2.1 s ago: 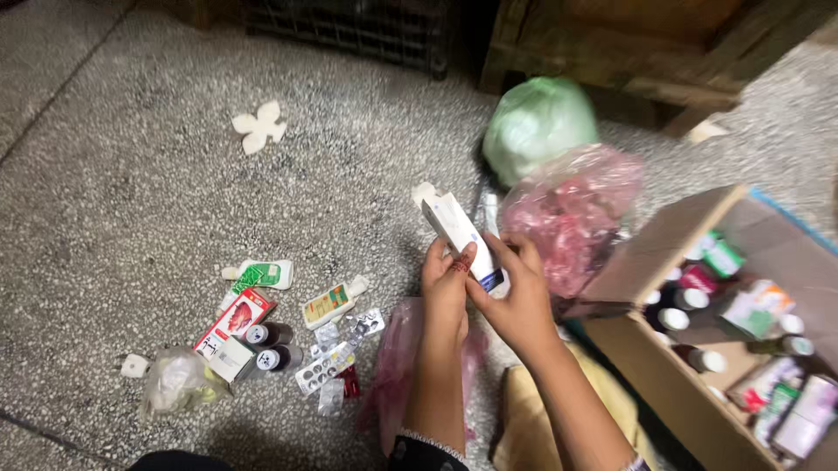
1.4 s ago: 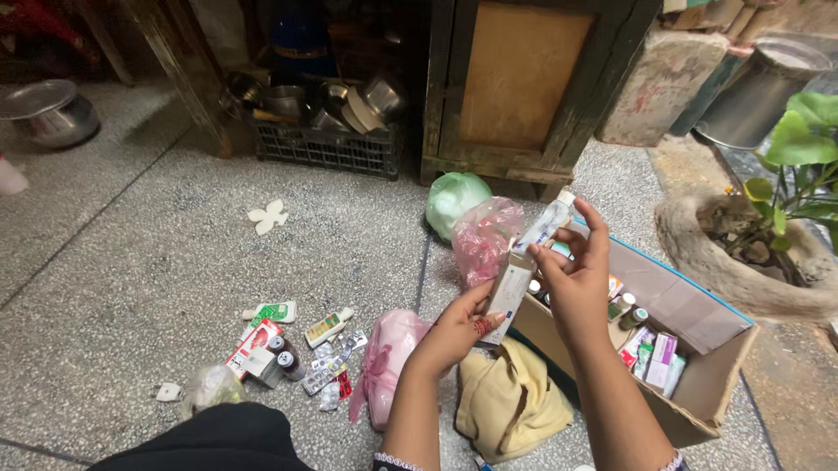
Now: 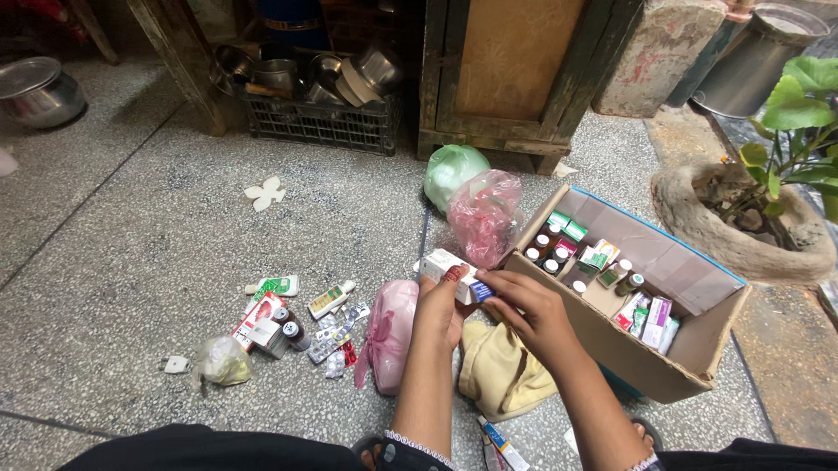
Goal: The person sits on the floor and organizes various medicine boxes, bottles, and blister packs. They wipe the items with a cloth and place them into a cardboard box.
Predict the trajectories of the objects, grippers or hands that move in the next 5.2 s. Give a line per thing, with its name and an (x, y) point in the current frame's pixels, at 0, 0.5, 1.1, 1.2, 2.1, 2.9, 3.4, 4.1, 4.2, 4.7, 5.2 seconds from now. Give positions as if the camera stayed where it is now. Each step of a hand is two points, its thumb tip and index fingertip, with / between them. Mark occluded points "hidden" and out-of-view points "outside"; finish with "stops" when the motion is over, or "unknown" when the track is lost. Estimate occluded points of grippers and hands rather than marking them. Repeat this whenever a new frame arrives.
white and blue medicine carton: (454, 275) (463, 275) (468, 260) (469, 255) (458, 248) (470, 250) (466, 249) (482, 245) (494, 243) (495, 240) (556, 267)
yellow cloth: (500, 370) (500, 370) (500, 370) (500, 370) (506, 369) (530, 272) (515, 300) (520, 309) (528, 314) (519, 293) (552, 322)
left hand: (462, 269)/(446, 257) (468, 270)/(448, 261) (452, 260)/(442, 237) (455, 259)/(442, 233) (503, 286)/(459, 225) (516, 294)/(474, 230) (502, 299)/(476, 239) (497, 303)/(487, 245) (506, 314)/(500, 254) (505, 295)/(489, 242) (541, 320)/(536, 261)
right hand: (487, 306)/(482, 276) (485, 312)/(490, 295) (485, 311)/(492, 299) (484, 310)/(495, 293) (517, 401)/(515, 366) (550, 292)/(539, 245) (524, 284)/(533, 277) (513, 291)/(518, 258) (517, 290)/(523, 267) (534, 270)/(532, 257) (579, 249)/(580, 260)

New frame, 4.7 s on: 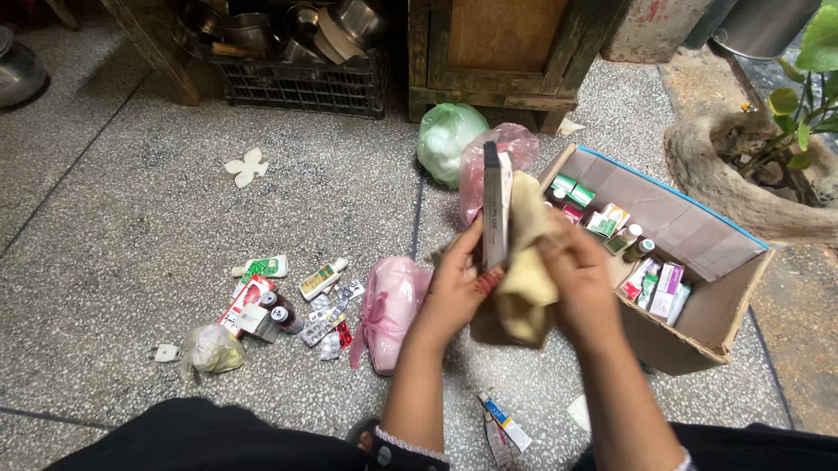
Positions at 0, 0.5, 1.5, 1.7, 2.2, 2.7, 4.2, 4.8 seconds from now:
white and blue medicine carton: (496, 209) (565, 239) (510, 225) (517, 223) (491, 244) (514, 231) (460, 219) (492, 249)
yellow cloth: (524, 268) (560, 300) (537, 265) (523, 250) (507, 238) (541, 276) (497, 337) (502, 376)
left hand: (508, 271)/(489, 212) (548, 298)/(543, 232) (505, 271)/(499, 218) (499, 280)/(500, 222) (483, 274)/(482, 228) (494, 272)/(496, 227) (420, 241)/(431, 231) (461, 236)/(477, 245)
right hand: (541, 243)/(539, 228) (592, 218)/(592, 230) (541, 252)/(539, 237) (529, 261)/(525, 242) (508, 246)/(504, 227) (588, 229)/(576, 209) (482, 289)/(486, 289) (531, 234)/(526, 209)

